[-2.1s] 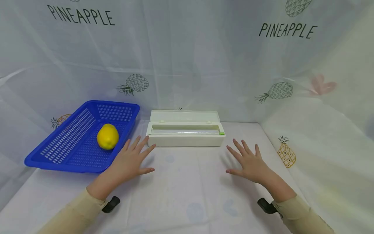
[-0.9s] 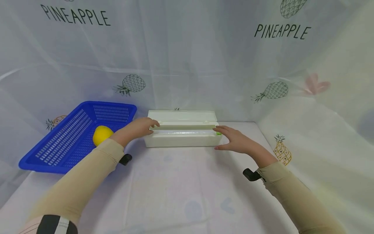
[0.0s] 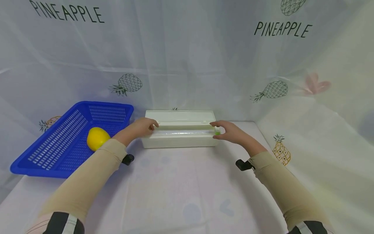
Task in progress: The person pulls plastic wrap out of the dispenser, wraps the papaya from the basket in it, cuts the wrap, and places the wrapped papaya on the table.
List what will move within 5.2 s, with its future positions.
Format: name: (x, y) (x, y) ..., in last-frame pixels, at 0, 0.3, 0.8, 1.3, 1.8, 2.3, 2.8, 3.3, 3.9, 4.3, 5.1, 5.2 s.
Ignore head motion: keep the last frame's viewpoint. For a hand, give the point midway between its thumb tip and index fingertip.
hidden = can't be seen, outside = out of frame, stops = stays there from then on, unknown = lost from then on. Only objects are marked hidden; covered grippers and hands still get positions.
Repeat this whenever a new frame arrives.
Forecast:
clear plastic wrap sheet: (182, 133) (183, 132) (182, 130) (181, 131) (182, 131) (182, 129) (182, 127) (182, 122) (183, 117) (183, 114) (182, 107) (182, 106)
left hand: (154, 130) (154, 128) (153, 127) (152, 129) (152, 127) (152, 124) (153, 122) (152, 115) (153, 106) (151, 99) (148, 85) (147, 83)
right hand: (214, 132) (214, 132) (212, 130) (214, 128) (213, 129) (211, 128) (211, 124) (213, 116) (216, 107) (217, 99) (220, 85) (221, 82)

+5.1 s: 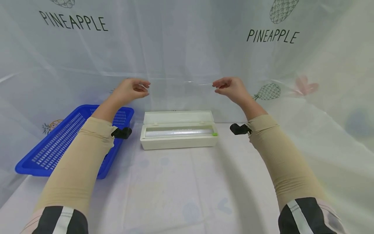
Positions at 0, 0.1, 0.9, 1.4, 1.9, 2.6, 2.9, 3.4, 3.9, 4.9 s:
clear plastic wrap sheet: (181, 108) (181, 107) (182, 103) (185, 112) (185, 132) (182, 160) (181, 166) (179, 169) (178, 169) (175, 174)
left hand: (148, 88) (148, 86) (147, 78) (142, 98) (135, 135) (133, 200) (135, 211) (138, 212) (136, 203) (103, 134)
right hand: (216, 87) (217, 85) (222, 78) (233, 91) (241, 131) (237, 188) (232, 198) (223, 200) (220, 191) (186, 165)

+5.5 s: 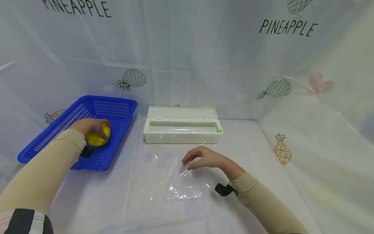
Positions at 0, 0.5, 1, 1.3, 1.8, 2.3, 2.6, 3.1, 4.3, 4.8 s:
yellow papaya: (98, 135) (106, 115) (130, 115) (148, 130) (175, 158) (184, 155) (185, 152) (186, 159) (185, 159) (184, 163)
left hand: (106, 134) (108, 117) (129, 118) (146, 138) (171, 168) (173, 154) (171, 149) (174, 155) (165, 159) (160, 180)
right hand: (186, 169) (183, 164) (182, 151) (184, 148) (189, 149) (197, 153) (199, 152) (199, 157) (200, 156) (207, 170)

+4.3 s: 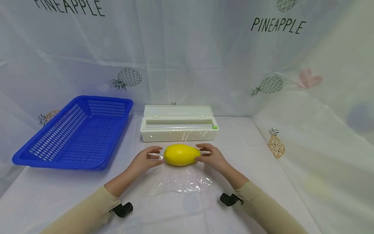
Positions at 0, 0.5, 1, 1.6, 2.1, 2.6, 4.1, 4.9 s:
clear plastic wrap sheet: (180, 169) (180, 169) (180, 169) (179, 168) (181, 170) (183, 161) (182, 152) (183, 147)
left hand: (162, 156) (158, 177) (148, 197) (141, 201) (141, 200) (142, 196) (145, 157) (152, 142)
right hand: (196, 153) (204, 166) (213, 192) (216, 196) (218, 196) (220, 187) (219, 159) (212, 145)

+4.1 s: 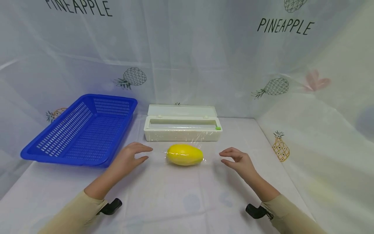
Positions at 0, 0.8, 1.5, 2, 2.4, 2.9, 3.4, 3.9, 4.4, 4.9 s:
yellow papaya: (185, 155) (186, 150) (185, 147) (184, 147) (185, 147) (185, 147) (184, 146) (184, 145) stops
clear plastic wrap sheet: (185, 151) (186, 147) (184, 147) (184, 147) (185, 147) (186, 147) (184, 145) (184, 144) stops
left hand: (148, 156) (155, 141) (157, 145) (159, 143) (161, 138) (183, 149) (180, 147) (179, 146) (178, 144) (179, 141)
right hand: (222, 160) (215, 146) (210, 150) (210, 145) (198, 147) (190, 147) (188, 142) stops

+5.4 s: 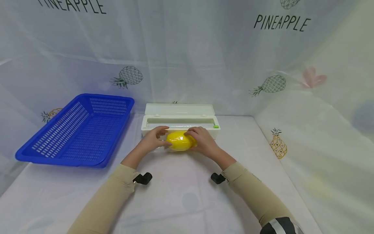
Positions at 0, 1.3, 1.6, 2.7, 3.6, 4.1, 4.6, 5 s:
left hand: (171, 137) (178, 143) (178, 143) (177, 140) (177, 143) (177, 143) (179, 143) (181, 140)
right hand: (187, 143) (187, 142) (187, 142) (187, 142) (186, 143) (187, 144) (192, 151) (208, 141)

